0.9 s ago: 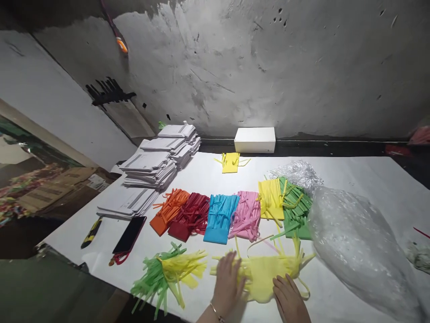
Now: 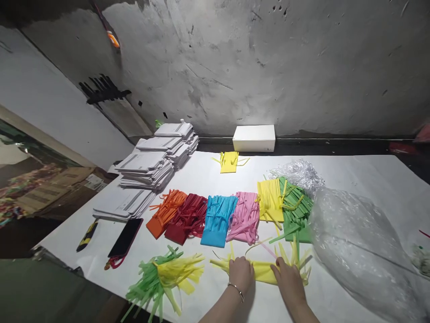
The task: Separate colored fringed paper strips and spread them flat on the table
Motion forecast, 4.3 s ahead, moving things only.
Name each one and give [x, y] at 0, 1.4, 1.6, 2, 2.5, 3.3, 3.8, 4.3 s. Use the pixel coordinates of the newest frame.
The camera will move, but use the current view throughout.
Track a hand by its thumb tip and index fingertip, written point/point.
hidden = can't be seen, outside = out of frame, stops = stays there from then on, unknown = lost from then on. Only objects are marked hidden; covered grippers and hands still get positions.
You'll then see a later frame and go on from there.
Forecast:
yellow fringed paper sheet: [263, 271] [262, 278] [260, 277] [261, 283] [264, 282] [259, 282] [265, 282] [264, 285]
left hand: [250, 263]/[250, 268] [247, 271]/[249, 275] [247, 270]/[248, 273] [257, 282]/[257, 285] [248, 277]/[251, 279] [255, 280]/[256, 283] [254, 275]/[256, 277] [261, 282]/[262, 285]

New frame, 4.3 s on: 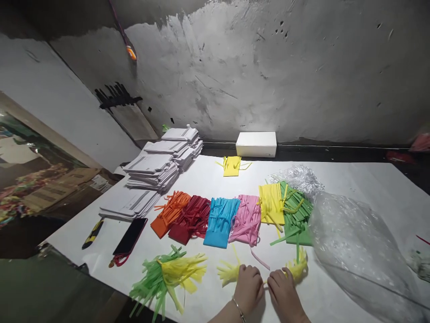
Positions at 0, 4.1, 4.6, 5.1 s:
yellow fringed paper sheet: [265, 284] [276, 299] [265, 298] [220, 289]
left hand: [263, 282]/[264, 286] [264, 308]/[268, 303] [260, 312]/[255, 310] [178, 281]/[181, 281]

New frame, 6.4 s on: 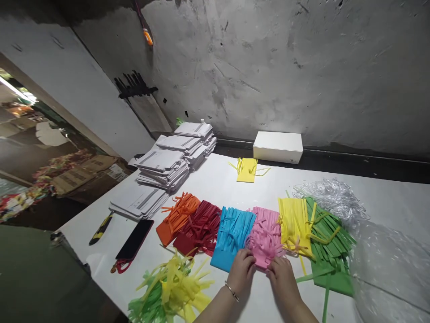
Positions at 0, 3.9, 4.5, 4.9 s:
large pink fringed paper stack: [265, 239] hidden [268, 290] [269, 307]
green fringed paper stack: [331, 260] [297, 164] [294, 177] [294, 177]
right hand: [270, 268]/[267, 272] [295, 175]/[295, 172] outside outside

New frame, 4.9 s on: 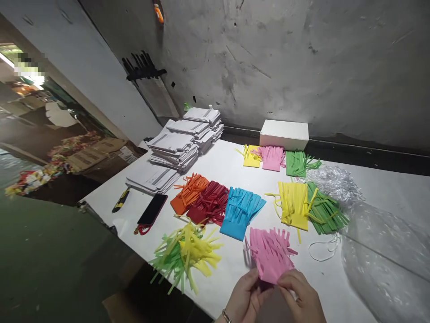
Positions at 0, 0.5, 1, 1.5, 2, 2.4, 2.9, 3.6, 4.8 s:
large pink fringed paper stack: [271, 256] [269, 255] [269, 254] [270, 255] [272, 257] [274, 256] [286, 264] [269, 189] [269, 189]
pink fringed paper sheet: hidden hidden hidden hidden hidden hidden [295, 274] [303, 269] [291, 290]
left hand: [261, 269]/[266, 267] [268, 279]/[269, 277] [266, 277]/[267, 274] [269, 279]/[268, 275] [270, 280]/[266, 274] [273, 282]/[264, 286] [255, 249]/[256, 245] [308, 300]/[293, 246] [270, 278]/[257, 252]
right hand: [280, 285]/[279, 291] [270, 276]/[268, 268] [272, 288]/[263, 278] [271, 284]/[277, 292] [287, 285]/[290, 281] [289, 282]/[286, 290] unknown

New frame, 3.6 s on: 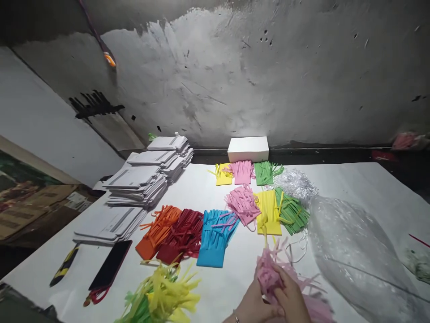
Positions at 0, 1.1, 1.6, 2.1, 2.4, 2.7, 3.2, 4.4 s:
pink fringed paper sheet: [277, 280] [273, 308] [275, 291] [272, 283] [267, 285] [270, 307] [273, 304] [274, 318]
left hand: [281, 312]/[267, 258] [252, 302]/[240, 277] [238, 266]/[225, 250] outside/[282, 298] [263, 299]/[275, 291] outside/[266, 318] outside [264, 320]/outside
right hand: [275, 285]/[270, 267] [290, 284]/[289, 275] [319, 279]/[315, 266] [284, 316]/[277, 307] outside/[275, 310] outside outside outside/[276, 318]

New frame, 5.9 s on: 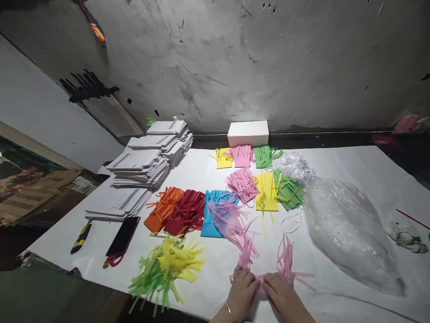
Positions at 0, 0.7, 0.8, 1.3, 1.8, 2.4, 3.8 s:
left hand: [258, 283]/[260, 284] [246, 277]/[249, 274] [245, 278]/[249, 275] [257, 281]/[257, 284] [253, 283]/[255, 285] [257, 284]/[258, 284] [264, 283]/[265, 285]
right hand: [273, 292]/[262, 283] [275, 274]/[274, 273] [271, 280]/[268, 277] [267, 283]/[262, 284] [279, 282]/[276, 283] [270, 281]/[266, 286] [271, 282]/[268, 285]

